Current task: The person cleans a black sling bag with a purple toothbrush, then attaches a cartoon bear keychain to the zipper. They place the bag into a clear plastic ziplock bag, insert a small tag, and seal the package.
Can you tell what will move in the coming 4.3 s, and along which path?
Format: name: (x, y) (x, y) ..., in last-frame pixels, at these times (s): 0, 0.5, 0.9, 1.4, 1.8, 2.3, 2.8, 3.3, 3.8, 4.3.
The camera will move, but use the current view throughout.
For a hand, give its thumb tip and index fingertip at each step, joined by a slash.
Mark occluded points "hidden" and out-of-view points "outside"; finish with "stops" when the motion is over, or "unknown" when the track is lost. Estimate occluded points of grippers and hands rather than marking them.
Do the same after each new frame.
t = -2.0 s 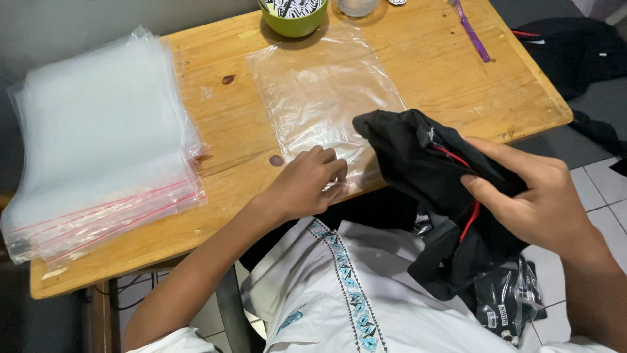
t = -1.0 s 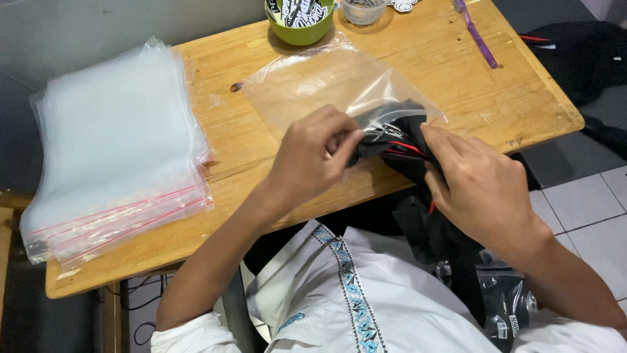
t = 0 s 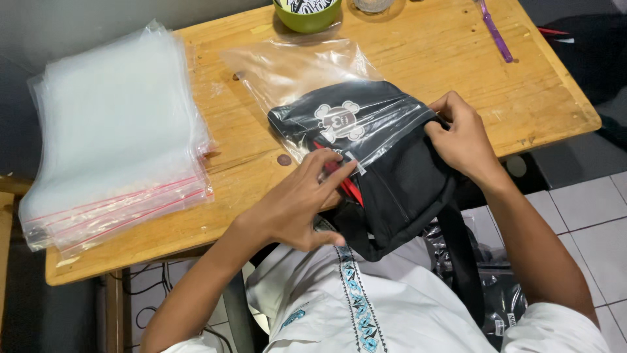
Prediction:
black sling bag with red zipper: (374, 159) (367, 151) (367, 144) (352, 140) (324, 136) (332, 116) (332, 113) (336, 105) stops
clear plastic ziplock bag: (328, 100) (329, 102) (331, 99) (322, 105) (310, 113) (326, 117) (329, 117) (331, 112) (331, 115) (335, 111)
left hand: (348, 249)/(353, 166) (340, 187)/(335, 163) (362, 266)/(338, 171) (332, 232)/(307, 191) (313, 224)/(293, 195) (305, 195)/(282, 188) (289, 189)/(278, 190) (317, 196)/(302, 186) (290, 205)/(286, 196) (303, 68)/(297, 56)
right hand: (432, 124)/(427, 111) (428, 121)/(434, 102) (430, 117)/(437, 99) (405, 205)/(408, 127) (370, 184)/(382, 155) (383, 169)/(390, 151) (377, 173)/(387, 143) (382, 155)/(393, 147) (410, 167)/(400, 139) (348, 28)/(353, 25)

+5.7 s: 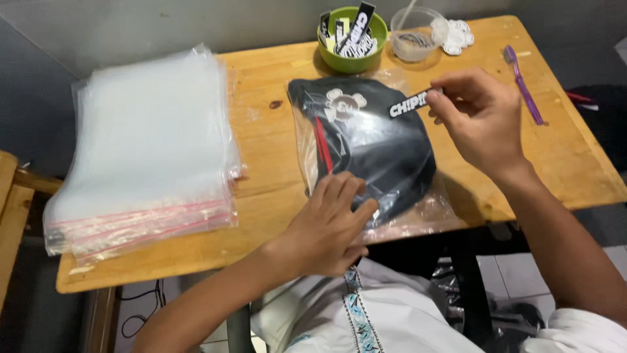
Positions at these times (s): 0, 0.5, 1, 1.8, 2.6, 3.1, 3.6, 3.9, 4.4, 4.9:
clear plastic ziplock bag: (370, 154) (378, 165) (376, 157) stops
small black tag with white lettering: (413, 103) (386, 221) (372, 157) stops
left hand: (362, 248)/(365, 209) (367, 207)/(364, 206) (362, 243)/(367, 212) (354, 234)/(361, 203) (357, 232)/(359, 205) stops
right hand: (428, 94)/(434, 86) (392, 247)/(397, 223) (361, 243)/(380, 193) (457, 212)/(460, 221) (460, 211)/(465, 221) (449, 211)/(456, 218) (439, 213)/(443, 218) (440, 215)/(442, 219) (432, 217)/(437, 221) (421, 219)/(424, 219)

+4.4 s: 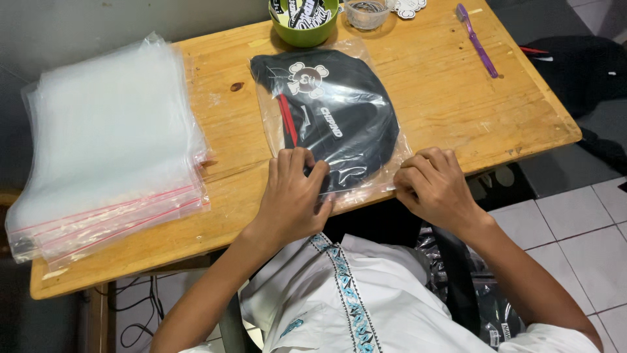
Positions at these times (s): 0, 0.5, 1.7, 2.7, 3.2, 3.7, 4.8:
left hand: (328, 199)/(323, 175) (329, 198)/(321, 176) (329, 196)/(312, 173) (331, 191)/(307, 170) (326, 195)/(305, 172) stops
right hand: (397, 177)/(401, 179) (386, 181)/(389, 180) (376, 181)/(382, 179) (362, 178)/(368, 182) (355, 182)/(362, 184) (353, 184)/(360, 187) (337, 186)/(344, 191)

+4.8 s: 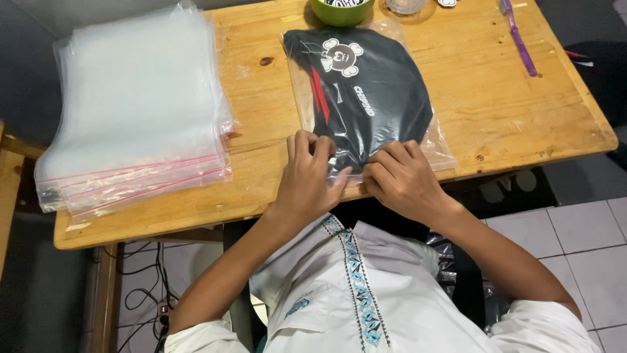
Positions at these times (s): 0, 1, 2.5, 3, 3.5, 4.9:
black sling bag with red zipper: (366, 100) (365, 99) (357, 100) (340, 118) (410, 106) (382, 116)
clear plastic ziplock bag: (366, 106) (366, 105) (358, 108) (337, 127) (402, 114) (380, 124)
small black tag with white lettering: (363, 101) (363, 100) (354, 107) (336, 125) (392, 114) hidden
left hand: (347, 172)/(331, 154) (331, 187)/(333, 155) (304, 215)/(319, 172) (355, 198)/(364, 163) (402, 157)/(409, 124) (368, 105)/(375, 62)
right hand: (362, 168)/(368, 174) (350, 172)/(355, 174) (324, 201)/(334, 179) (355, 51)/(367, 39) (462, 66)/(487, 49) (365, 142)/(382, 91)

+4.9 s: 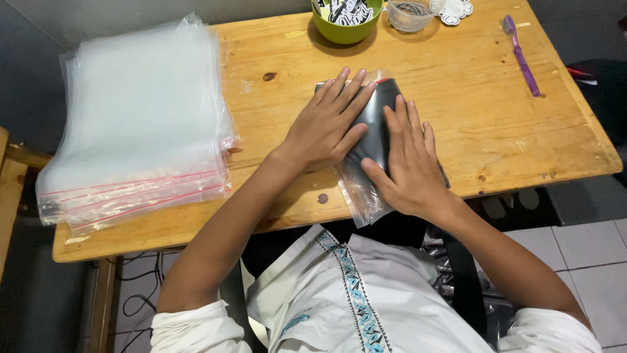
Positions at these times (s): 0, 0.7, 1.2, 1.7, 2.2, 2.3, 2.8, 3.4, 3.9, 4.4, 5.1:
black sling bag with red zipper: (382, 137) (384, 142) (383, 138) (371, 138) (372, 143) (373, 139) (378, 142) (383, 148) stops
left hand: (368, 126)/(375, 84) (365, 123)/(370, 96) (359, 121)/(387, 92) (366, 130)/(364, 115) (361, 175)/(359, 157) (362, 174)/(360, 156) (363, 172)/(360, 157) (366, 175)/(363, 159) stops
right hand: (364, 163)/(382, 114) (354, 163)/(372, 118) (352, 171)/(374, 126) (382, 162)/(374, 145) (301, 94)/(309, 99) (303, 96)/(312, 99) (307, 100)/(318, 105) (308, 110)/(317, 112) (306, 114)/(315, 114) (311, 107)/(315, 111) (312, 121)/(322, 117)

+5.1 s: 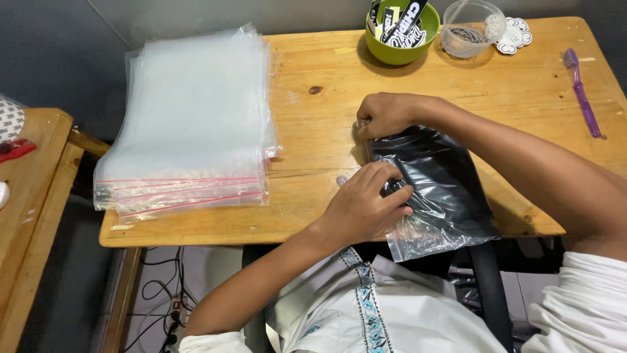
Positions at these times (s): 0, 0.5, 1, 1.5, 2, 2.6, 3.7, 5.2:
black sling bag with red zipper: (431, 181) (431, 180) (431, 181) (431, 182) (431, 183) (477, 185) outside hidden
clear plastic ziplock bag: (428, 188) (428, 187) (428, 188) (428, 189) (428, 190) (474, 192) outside hidden
small black tag with white lettering: hidden hidden hidden hidden hidden (479, 186) outside hidden
left hand: (410, 205)/(411, 186) (409, 203)/(412, 184) (410, 204)/(413, 184) (410, 204)/(413, 184) (410, 206)/(416, 183) (411, 187)/(393, 153) outside (379, 150)/(375, 145)
right hand: (357, 141)/(366, 137) (361, 134)/(365, 133) (361, 136)/(370, 135) (363, 140)/(361, 143) (363, 141)/(361, 141) (520, 167)/(523, 147) outside (386, 140)/(394, 139)

